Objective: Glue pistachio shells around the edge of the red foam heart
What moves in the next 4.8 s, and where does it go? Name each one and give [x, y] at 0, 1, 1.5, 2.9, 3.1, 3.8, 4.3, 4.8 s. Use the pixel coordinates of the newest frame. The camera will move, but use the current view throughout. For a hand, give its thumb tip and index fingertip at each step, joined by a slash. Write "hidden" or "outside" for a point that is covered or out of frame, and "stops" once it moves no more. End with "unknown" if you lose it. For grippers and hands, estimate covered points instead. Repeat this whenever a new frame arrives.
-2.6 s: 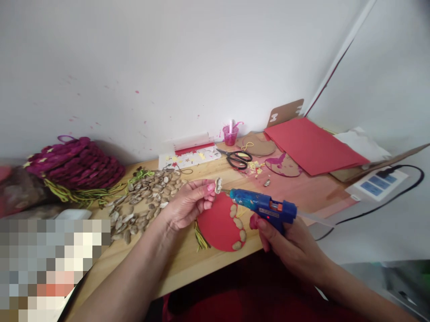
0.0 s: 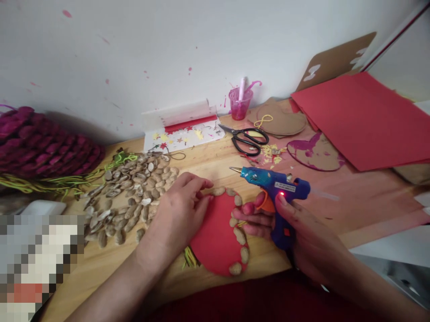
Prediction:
left hand: [207, 195]/[213, 189] [216, 192]/[220, 194] [216, 191]/[220, 195] [213, 210]/[224, 191] [214, 210]/[223, 192] [218, 209]/[222, 198] [220, 206]/[220, 199] [220, 205]/[220, 199]
right hand: [275, 192]/[262, 203] [271, 191]/[258, 202] [271, 191]/[260, 202] [266, 193]/[262, 197] [267, 192]/[262, 200] [267, 199]/[263, 197] [266, 208]/[262, 199] [268, 215]/[264, 196]

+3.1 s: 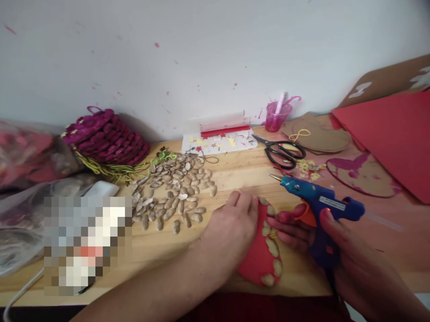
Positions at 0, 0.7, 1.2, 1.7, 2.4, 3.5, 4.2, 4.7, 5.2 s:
blue hot glue gun: [322, 202] [327, 203] [329, 204] [327, 203] [327, 204] [327, 205] [326, 204] [328, 207] [336, 209]
right hand: [310, 207]/[301, 214] [310, 214]/[303, 211] [311, 222]/[301, 213] [313, 229]/[303, 211] [313, 218]/[302, 214] [316, 228]/[301, 219] [316, 222]/[301, 215] [324, 224]/[305, 218] [335, 220]/[309, 218]

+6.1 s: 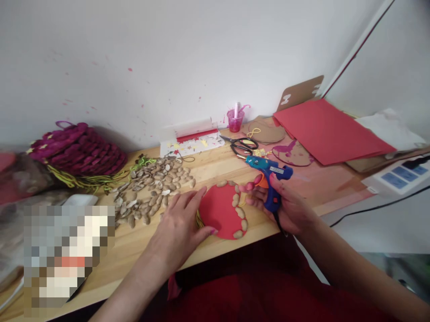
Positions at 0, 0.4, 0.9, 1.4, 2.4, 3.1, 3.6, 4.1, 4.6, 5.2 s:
blue hot glue gun: [272, 170] [270, 175] [274, 185] [274, 181] [269, 167] [270, 168] [268, 169] [264, 176] [271, 171] [270, 169]
yellow-green yarn tassel: [200, 220] [200, 220] [200, 220] [200, 220] [200, 220] [200, 221] [189, 220] stops
left hand: [211, 220]/[207, 188] [203, 213]/[205, 188] [181, 183]/[183, 186] [188, 182]/[191, 184] [188, 178]/[189, 187] [199, 209]/[203, 212] [197, 202]/[193, 206] [186, 179]/[188, 184] [186, 175]/[191, 178] [190, 176]/[188, 184]
right hand: [268, 175]/[262, 181] [267, 181]/[260, 186] [269, 194]/[263, 200] [271, 187]/[263, 192] [264, 172]/[257, 178] [268, 173]/[258, 178] [266, 175]/[257, 180] [263, 182]/[255, 187] [268, 177]/[259, 181] [269, 174]/[260, 180]

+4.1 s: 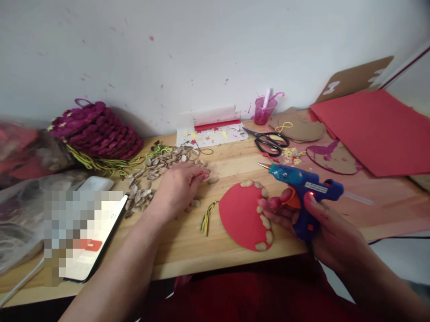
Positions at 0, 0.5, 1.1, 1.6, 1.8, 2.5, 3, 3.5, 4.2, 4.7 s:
blue hot glue gun: [308, 185] [318, 181] [315, 177] [314, 175] [313, 174] [314, 173] [312, 173] [312, 173] [312, 183] [306, 213]
pistachio shell: [212, 180] [212, 180] [212, 180] [212, 180] [212, 180] [214, 179] [215, 180] [220, 180] [228, 180] [231, 184]
left hand: [204, 174]/[205, 180] [205, 171]/[209, 174] [209, 172]/[205, 180] [209, 171]/[207, 180] [207, 171]/[212, 172] [212, 177]/[213, 177] [213, 180]/[214, 182] [213, 180]/[213, 184] [229, 185]/[224, 180] [229, 188]/[229, 186]
right hand: [305, 193]/[290, 196] [312, 188]/[296, 190] [313, 183]/[297, 188] [312, 181]/[297, 187] [313, 180]/[297, 186] [311, 178]/[298, 186] [310, 179]/[295, 187] [307, 179]/[292, 186] [305, 193]/[288, 199] [295, 232]/[275, 240]

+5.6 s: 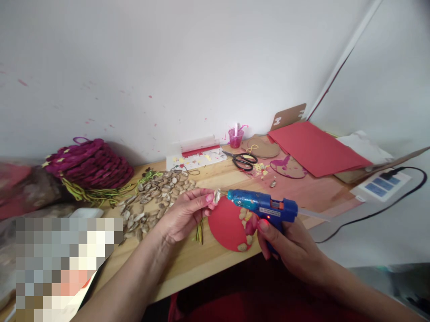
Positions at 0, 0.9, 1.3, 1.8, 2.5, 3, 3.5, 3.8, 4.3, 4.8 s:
blue hot glue gun: [265, 207] [267, 206] [267, 206] [267, 206] [265, 208] [266, 220] [263, 220] [265, 220] stops
right hand: [258, 220]/[262, 247] [259, 217]/[255, 238] [259, 217]/[256, 238] [259, 218]/[257, 239] [260, 221]/[261, 242] [257, 235]/[256, 247] [255, 235]/[258, 249] [257, 234]/[254, 243] [257, 233]/[256, 245] [258, 233]/[258, 246]

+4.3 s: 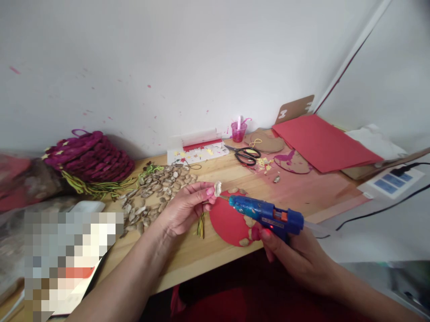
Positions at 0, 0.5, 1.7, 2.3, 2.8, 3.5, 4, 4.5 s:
blue hot glue gun: [270, 216] [270, 215] [272, 177] stops
pistachio shell: [218, 189] [218, 189] [227, 192] stops
left hand: [215, 190]/[214, 189] [215, 191]/[215, 189] [222, 194]/[225, 195] [219, 194]/[223, 196] [220, 193]/[224, 196] [218, 199]/[221, 192] [221, 192]/[225, 193] [221, 192]/[225, 198]
right hand: [260, 229]/[259, 240] [261, 229]/[261, 241] [268, 182]/[260, 189] stops

